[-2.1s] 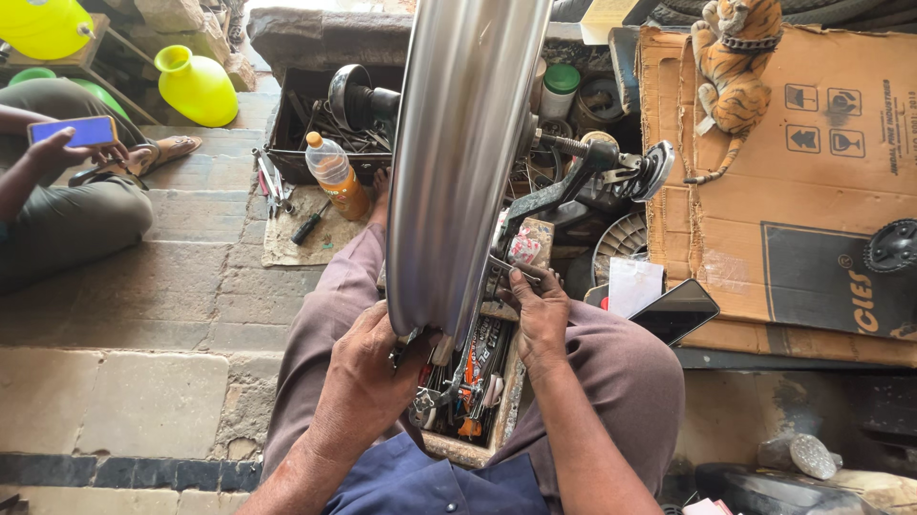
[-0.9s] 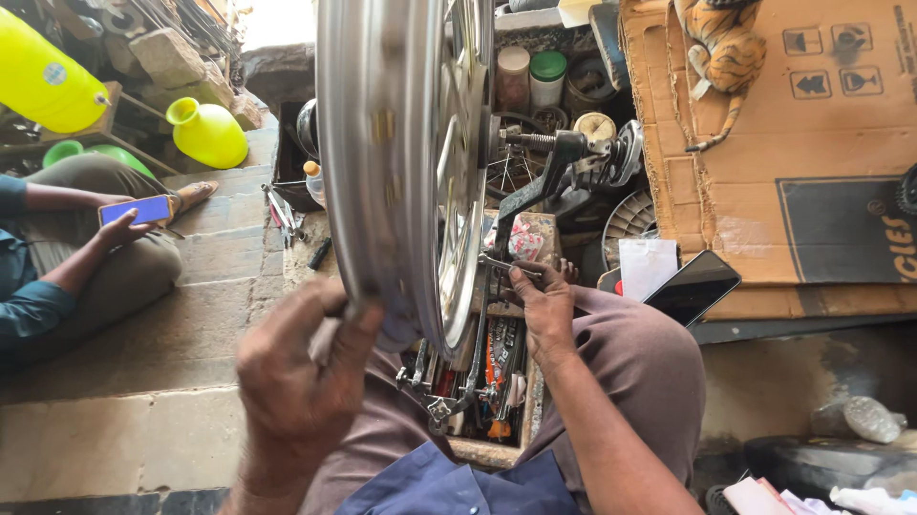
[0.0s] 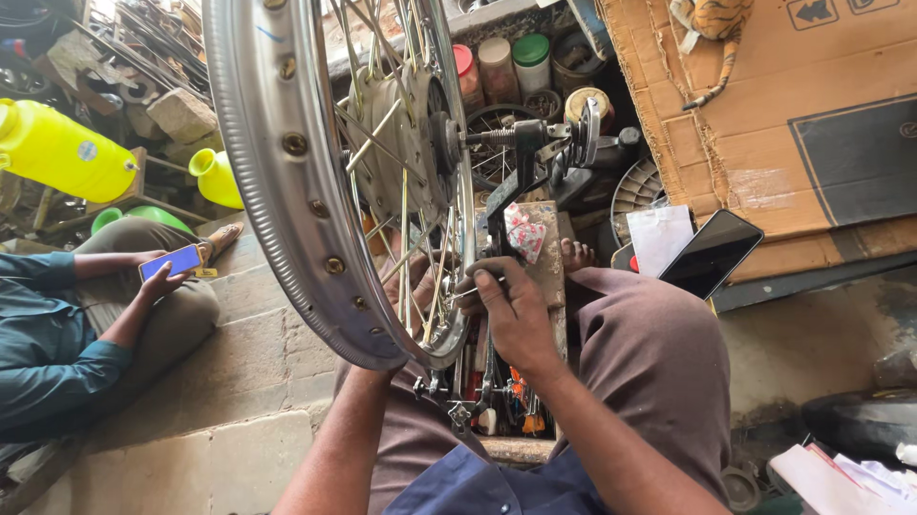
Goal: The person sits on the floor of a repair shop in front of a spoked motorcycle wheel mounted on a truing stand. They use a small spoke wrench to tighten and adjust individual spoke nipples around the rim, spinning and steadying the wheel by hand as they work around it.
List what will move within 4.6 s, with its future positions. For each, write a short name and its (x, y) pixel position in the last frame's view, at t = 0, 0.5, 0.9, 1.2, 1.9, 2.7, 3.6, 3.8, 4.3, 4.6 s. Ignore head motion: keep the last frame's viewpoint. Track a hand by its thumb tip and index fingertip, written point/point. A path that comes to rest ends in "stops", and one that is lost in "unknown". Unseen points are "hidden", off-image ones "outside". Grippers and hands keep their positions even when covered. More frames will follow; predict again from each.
chrome spoked motorcycle wheel: (365, 164) (366, 172) (363, 167) (362, 168) (357, 162) (359, 182) (355, 171) (349, 166) (344, 166) (345, 174)
small metal spoke wrench: (476, 289) (501, 290) (475, 290) (475, 296) (477, 292) (455, 315) (480, 292) (495, 314) (462, 334) (458, 325)
left hand: (432, 274)/(433, 254) (426, 291)/(437, 289) (426, 270)/(435, 278) (429, 269)/(442, 277) (427, 284)/(431, 257) (439, 263)/(412, 235) (428, 273)/(431, 265) (397, 348)/(401, 307) (390, 378)/(397, 365) (403, 369)/(413, 352)
right hand: (478, 274)/(468, 272) (507, 266)/(503, 257) (484, 279)/(473, 258) (482, 280)/(468, 277) (489, 281)/(475, 268) (466, 302)/(456, 287) (493, 267)/(485, 262) (529, 294)/(517, 281) (470, 343)/(463, 319) (475, 337)/(463, 317)

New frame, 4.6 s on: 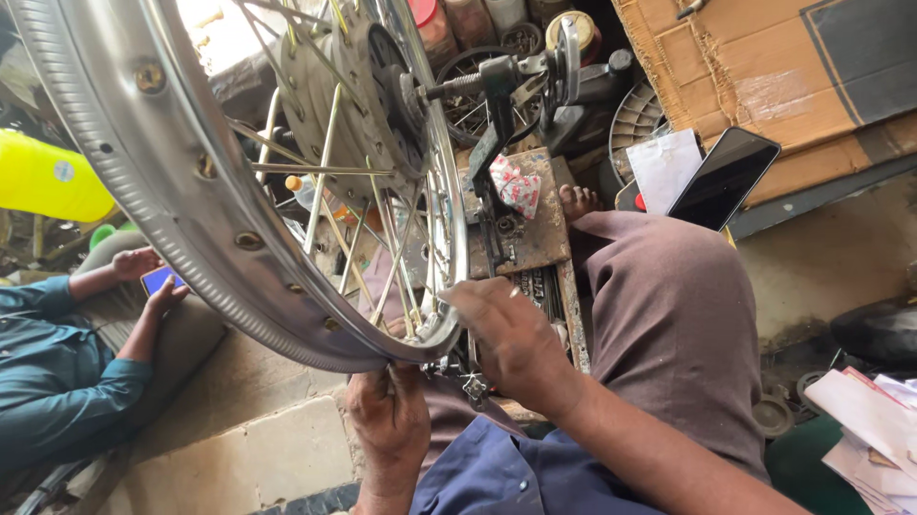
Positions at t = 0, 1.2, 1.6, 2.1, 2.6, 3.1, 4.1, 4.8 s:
chrome spoked motorcycle wheel: (301, 150) (305, 178) (309, 171) (307, 150) (303, 175) (302, 171) (302, 187) (294, 159)
small metal spoke wrench: (450, 296) (473, 296) (469, 273) (479, 253) (464, 264) (442, 284) (478, 271) (460, 276)
left hand: (401, 349)/(410, 330) (413, 350)/(416, 321) (410, 357)/(416, 338) (404, 351)/(409, 333) (387, 356)/(398, 342) (390, 345)/(397, 331) (376, 361)/(385, 336) (349, 347)/(362, 330)
right hand: (471, 306)/(454, 286) (480, 295)/(470, 279) (471, 252)/(459, 233) (494, 235)/(484, 226) (470, 238)/(460, 234) (441, 282)/(437, 268) (478, 245)/(469, 251) (471, 279)/(466, 258)

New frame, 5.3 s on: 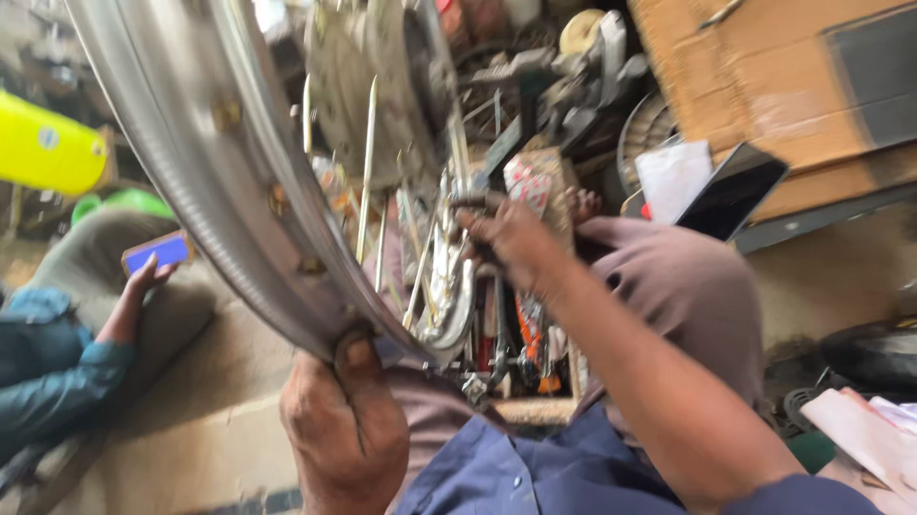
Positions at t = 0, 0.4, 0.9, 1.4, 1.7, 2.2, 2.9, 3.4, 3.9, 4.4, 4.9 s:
chrome spoked motorcycle wheel: (315, 150) (324, 141) (324, 141) (331, 123) (327, 126) (323, 130) (315, 127) (337, 103) (321, 87) (323, 113) (307, 131)
small metal spoke wrench: (467, 229) (472, 277) (475, 218) (457, 275) (455, 287) (451, 307) (460, 308) (430, 305) (430, 289) (430, 271) (464, 311)
left hand: (351, 335)/(366, 319) (367, 334)/(383, 330) (370, 329)/(387, 323) (371, 332)/(381, 318) (382, 327)/(393, 319) (275, 255)/(305, 251) (395, 342)/(408, 333) (382, 325)/(395, 309) (326, 264)/(364, 261) (253, 184)/(301, 197) (425, 327)/(431, 308)
right hand: (461, 213)/(456, 207) (485, 277)/(482, 257) (461, 217)/(458, 204) (450, 270)/(453, 255) (478, 301)/(477, 286) (465, 310)/(468, 310) (502, 324)/(474, 295) (479, 330)/(456, 301) (472, 286)/(474, 289) (429, 282)/(424, 279) (517, 333)/(490, 300)

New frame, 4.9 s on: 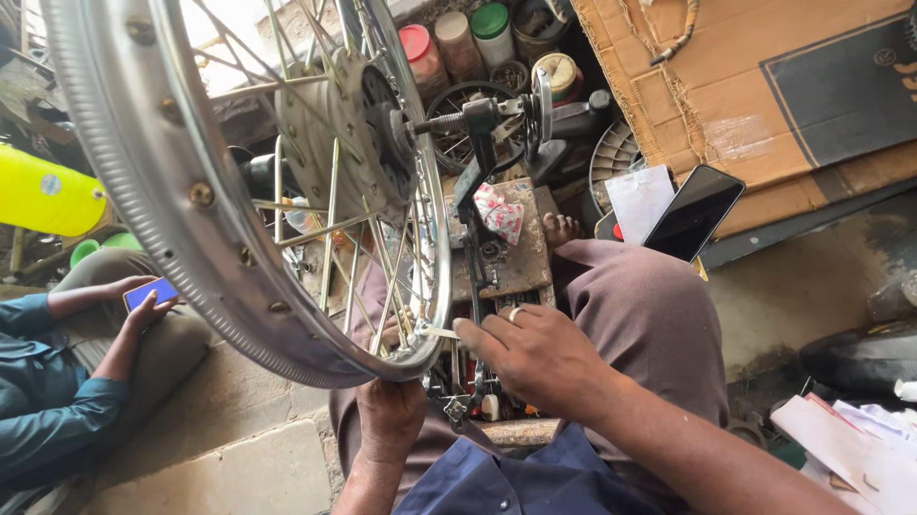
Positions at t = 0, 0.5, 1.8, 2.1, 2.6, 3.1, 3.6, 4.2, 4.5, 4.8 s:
chrome spoked motorcycle wheel: (294, 175) (300, 169) (303, 172) (300, 196) (307, 177) (303, 180) (305, 189) (307, 180) (311, 173) (313, 172)
small metal spoke wrench: (441, 333) hidden hidden hidden (472, 316) (449, 327) (419, 343) (438, 312) (445, 309) (450, 307)
left hand: (408, 351)/(414, 333) (407, 358)/(410, 339) (393, 355)/(401, 343) (253, 269)/(269, 258) (370, 358)/(383, 341) (364, 356)/(377, 341) (222, 211)/(221, 186) (304, 333)/(337, 334) (315, 324)/(342, 337) (304, 318)/(341, 328)
right hand: (493, 353)/(465, 322) (438, 334)/(439, 330) (460, 342)/(458, 326) (397, 338)/(420, 321) (502, 328)/(498, 320) (446, 324)/(452, 323) (422, 329)/(415, 320) (469, 324)/(454, 305) (456, 322)/(438, 299) (465, 329)/(445, 297)

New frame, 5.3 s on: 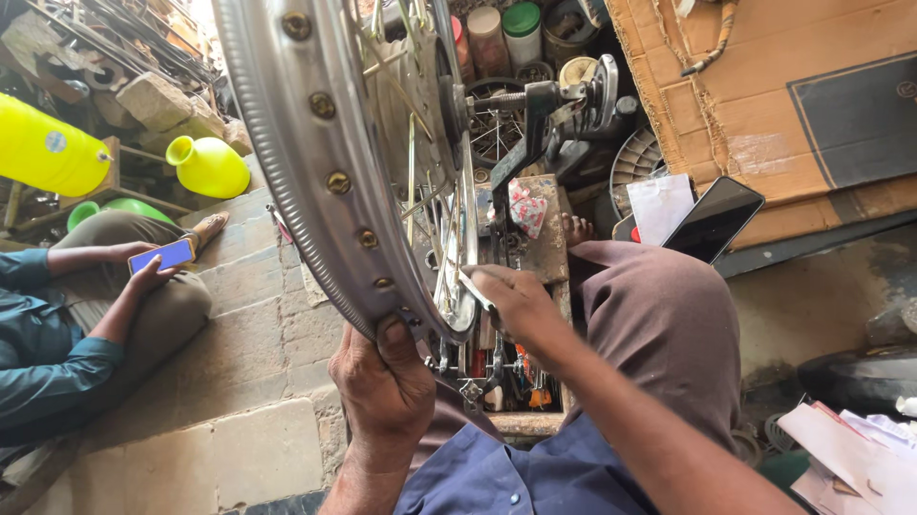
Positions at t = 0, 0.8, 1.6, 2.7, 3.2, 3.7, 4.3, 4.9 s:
chrome spoked motorcycle wheel: (365, 150) (364, 141) (381, 137) (371, 136) (359, 144) (362, 143) (359, 137) (349, 140)
small metal spoke wrench: (476, 290) (498, 271) (503, 275) (466, 276) (472, 270) (476, 282) (471, 282) (465, 277)
left hand: (394, 320)/(408, 309) (350, 271)/(375, 287) (290, 203)/(337, 237) (262, 154)/(325, 217) (299, 218)/(333, 257) (282, 214)/(333, 262) (274, 156)/(322, 220) (273, 215)/(323, 263)
right hand: (481, 283)/(467, 274) (545, 181)/(515, 201) (535, 245)/(523, 236) (484, 248)/(473, 243) (480, 251)/(471, 255) (483, 272)/(477, 273) (481, 263)/(471, 269) (483, 248)/(471, 246)

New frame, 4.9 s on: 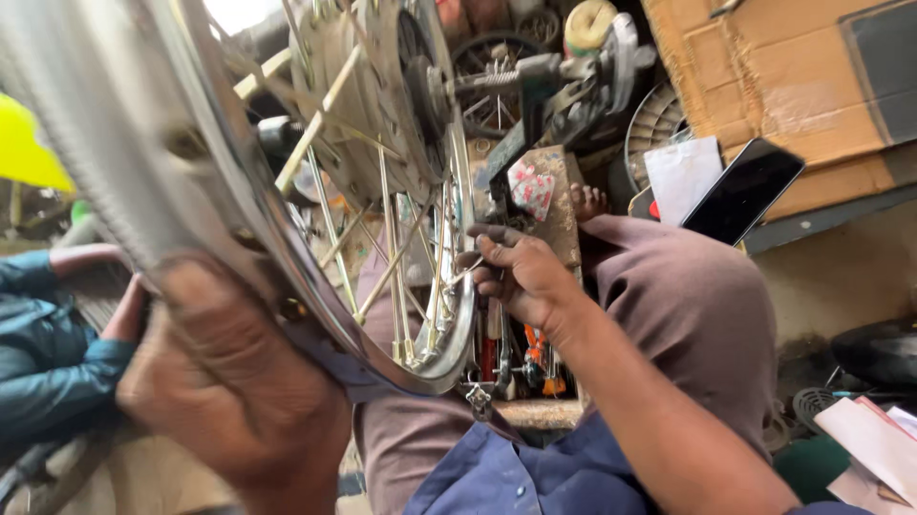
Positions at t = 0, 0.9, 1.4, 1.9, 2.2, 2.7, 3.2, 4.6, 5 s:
chrome spoked motorcycle wheel: (294, 157) (319, 149) (314, 149) (309, 155) (307, 146) (309, 142) (302, 145) (307, 142) (313, 149)
small metal spoke wrench: (467, 269) (462, 285) (491, 291) (462, 273) (498, 273) (481, 268) (490, 259) (482, 311) (479, 319)
left hand: (193, 277)/(285, 302) (222, 330)/(299, 322) (222, 319)/(301, 321) (246, 340)/(310, 369) (373, 358)/(385, 369) (384, 356)/(399, 346) (383, 365)/(398, 351) (416, 342)/(426, 311) (423, 349)/(406, 316)
right hand: (485, 236)/(472, 234) (466, 275)/(451, 257) (494, 271)/(470, 259) (465, 245)/(453, 234) (535, 244)/(519, 230) (485, 253)/(472, 241) (507, 230)/(504, 222) (476, 322)/(479, 299) (487, 341)/(470, 296)

